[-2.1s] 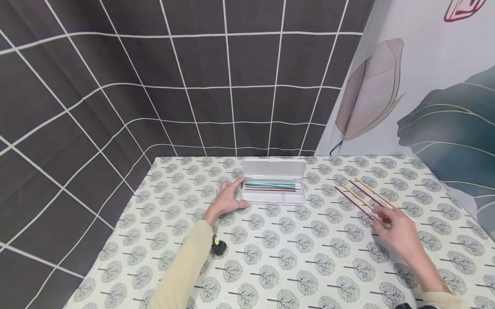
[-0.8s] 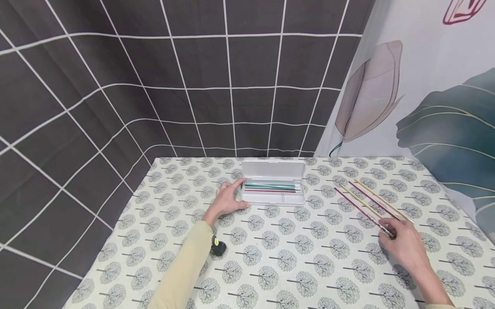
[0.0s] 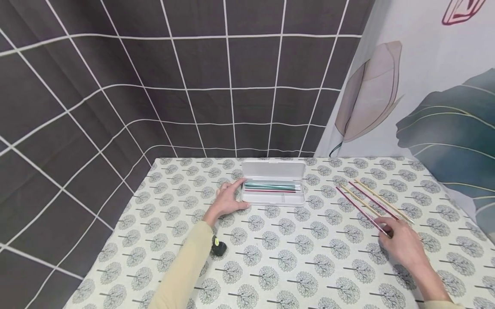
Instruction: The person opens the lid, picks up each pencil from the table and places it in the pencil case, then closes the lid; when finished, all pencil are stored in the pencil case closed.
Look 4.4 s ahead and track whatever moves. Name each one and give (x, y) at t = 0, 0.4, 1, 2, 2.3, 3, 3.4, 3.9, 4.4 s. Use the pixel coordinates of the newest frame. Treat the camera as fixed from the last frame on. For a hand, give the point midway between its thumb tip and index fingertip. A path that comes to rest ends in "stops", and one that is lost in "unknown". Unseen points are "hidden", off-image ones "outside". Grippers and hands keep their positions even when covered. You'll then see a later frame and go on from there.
red pencil: (363, 212) (363, 212) (356, 206) (322, 194) (313, 192) (292, 189) (282, 189) (275, 189) (273, 190)
right hand: (384, 229) (384, 227) (381, 223) (349, 206) (340, 203) (319, 194) (309, 191) (301, 191) (297, 190)

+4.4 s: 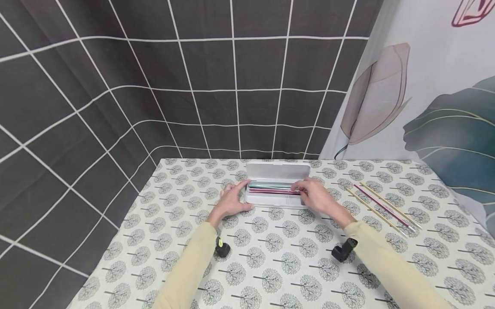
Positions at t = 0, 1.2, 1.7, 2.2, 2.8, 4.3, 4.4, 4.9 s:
right hand: (301, 192) (319, 186) (375, 207) (397, 222) stops

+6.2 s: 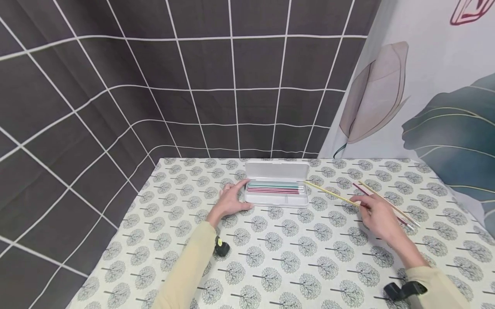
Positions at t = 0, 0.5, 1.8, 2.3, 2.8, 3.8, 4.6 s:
yellow pencil: (333, 194) (320, 191) (293, 188) (284, 189) (277, 190) stops
right hand: (361, 204) (347, 199) (320, 193) (313, 191) (303, 191) (298, 191) (303, 187)

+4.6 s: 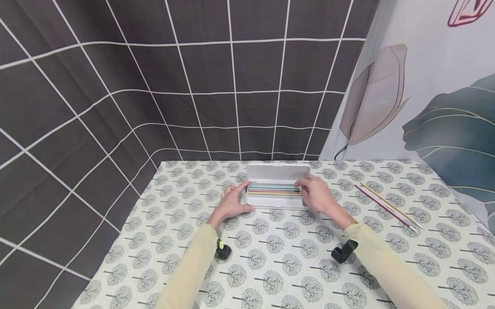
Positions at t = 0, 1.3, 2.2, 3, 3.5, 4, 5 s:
red pencil: (383, 208) (383, 208) (383, 207) (383, 206) (380, 204) (372, 203) (350, 198)
right hand: (304, 189) (403, 219) (410, 222) (408, 221) (408, 220) (402, 218) (379, 211)

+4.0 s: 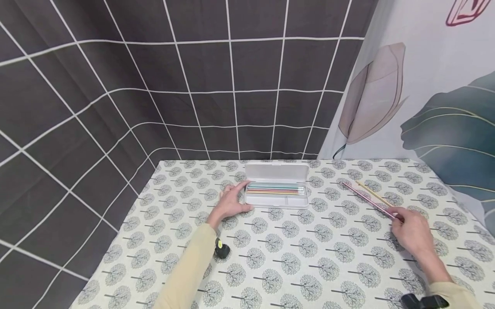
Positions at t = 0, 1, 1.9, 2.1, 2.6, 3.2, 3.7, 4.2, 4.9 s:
red pencil: (370, 202) (348, 197) (320, 192) (314, 190) (302, 189) (287, 188) (279, 189) (277, 189) (275, 189)
right hand: (400, 217) (377, 209) (347, 199) (341, 196) (328, 193) (317, 191) (310, 191) (304, 190) (300, 191)

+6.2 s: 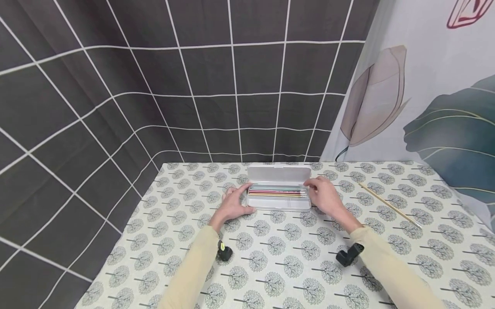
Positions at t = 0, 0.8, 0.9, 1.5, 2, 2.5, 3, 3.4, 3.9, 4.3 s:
right hand: (312, 188) (384, 201) (388, 203) (408, 210) (417, 217) (416, 216) (413, 214) stops

